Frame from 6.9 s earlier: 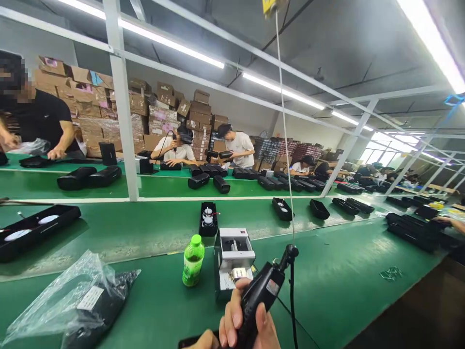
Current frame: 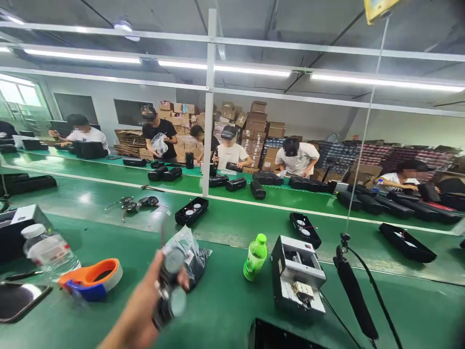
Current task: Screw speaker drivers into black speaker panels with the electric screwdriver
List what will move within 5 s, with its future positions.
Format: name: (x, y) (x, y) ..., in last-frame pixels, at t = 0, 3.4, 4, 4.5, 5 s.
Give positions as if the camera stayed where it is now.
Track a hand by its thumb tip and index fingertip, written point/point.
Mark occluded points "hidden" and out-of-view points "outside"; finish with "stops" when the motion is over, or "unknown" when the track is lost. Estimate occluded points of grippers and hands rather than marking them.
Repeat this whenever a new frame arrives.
round speaker driver with red wire: (173, 264) outside outside stops
round speaker driver with red wire: (173, 302) (200, 321) (255, 331) outside outside
left hand: (165, 246)/(186, 256) (195, 300)/(201, 301) outside/(252, 307) outside outside

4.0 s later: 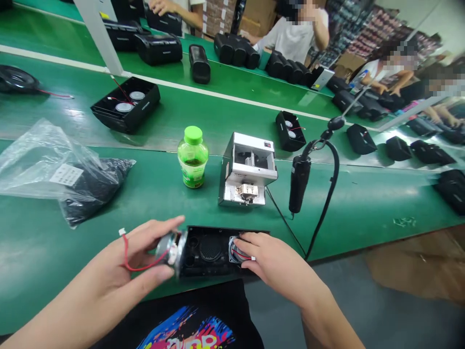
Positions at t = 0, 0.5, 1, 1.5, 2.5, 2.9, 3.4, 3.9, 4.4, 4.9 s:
black electric screwdriver: (299, 183) (299, 183) (299, 183) (299, 183) (299, 183) (299, 183) (337, 190) (382, 207) (376, 205) (379, 202)
round speaker driver with red wire: (173, 251) (214, 246) (211, 248) (213, 247) (213, 247) (212, 247) (212, 246) hidden hidden hidden
left hand: (172, 270)/(176, 225) (206, 259)/(215, 242) (197, 261)/(209, 241) (199, 258)/(212, 241) (201, 258)/(211, 240) (202, 255)/(209, 239) (203, 254)/(210, 234) (230, 261)/(235, 242) (242, 250)/(240, 239) (229, 255)/(236, 240)
right hand: (246, 264)/(234, 246) (245, 266)/(236, 247) (246, 261)/(237, 244) (247, 262)/(237, 243) (256, 257)/(244, 241) (287, 198)/(315, 175) (319, 189)/(331, 177) (398, 211)/(355, 197) (380, 217)/(343, 197) (396, 211)/(347, 194)

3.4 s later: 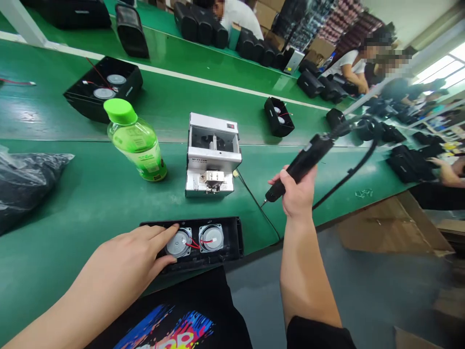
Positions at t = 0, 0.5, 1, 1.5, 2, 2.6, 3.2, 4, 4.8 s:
black electric screwdriver: (299, 168) (334, 178) (329, 176) (331, 172) (314, 124) (274, 133) (284, 188) (267, 190) (261, 200)
left hand: (167, 252)/(176, 229) (196, 254)/(202, 233) (209, 241)/(209, 230) (199, 248)/(207, 231) (204, 254)/(211, 230) (209, 255)/(210, 232) (203, 250)/(208, 237) (204, 251)/(207, 239) (206, 253)/(207, 239)
right hand: (282, 168)/(294, 156) (345, 180)/(312, 172) (330, 188)/(301, 173) (343, 180)/(304, 170) (403, 141)/(275, 122) (334, 142)/(246, 128) (334, 204)/(262, 182) (306, 201)/(250, 182) (303, 231)/(248, 191)

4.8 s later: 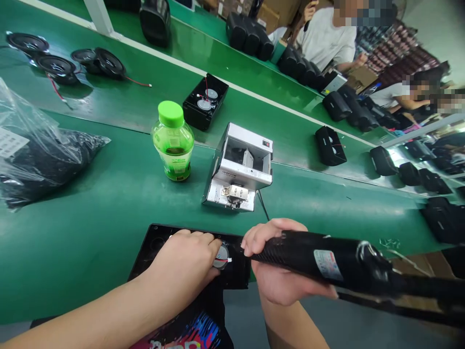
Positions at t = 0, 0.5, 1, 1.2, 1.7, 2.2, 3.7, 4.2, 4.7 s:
black electric screwdriver: (316, 258) (341, 202) (354, 299) (360, 341) (336, 337) (323, 336) outside (341, 213) (313, 285)
left hand: (210, 271)/(215, 254) (215, 273)/(218, 250) (213, 269)/(218, 248) (211, 265)/(217, 248) (212, 267)/(216, 249) (214, 265)/(216, 248) (213, 272)/(218, 250) (214, 302)/(220, 279) (208, 299)/(216, 280)
right hand: (369, 319)/(289, 232) (406, 252)/(275, 174) unknown

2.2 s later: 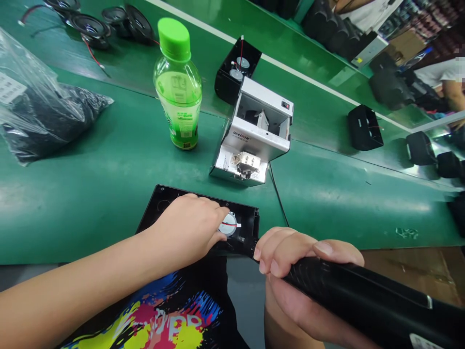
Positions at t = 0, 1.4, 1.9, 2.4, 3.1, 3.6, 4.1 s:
black electric screwdriver: (352, 293) (335, 322) hidden hidden (291, 198) (295, 194) (294, 200)
left hand: (219, 233)/(222, 218) (219, 240)/(225, 220) (219, 265)/(226, 245) (214, 260)/(222, 245) (215, 258)/(220, 246) (216, 258)/(220, 246) (215, 252)/(221, 243)
right hand: (292, 312)/(322, 252) outside/(301, 266) unknown

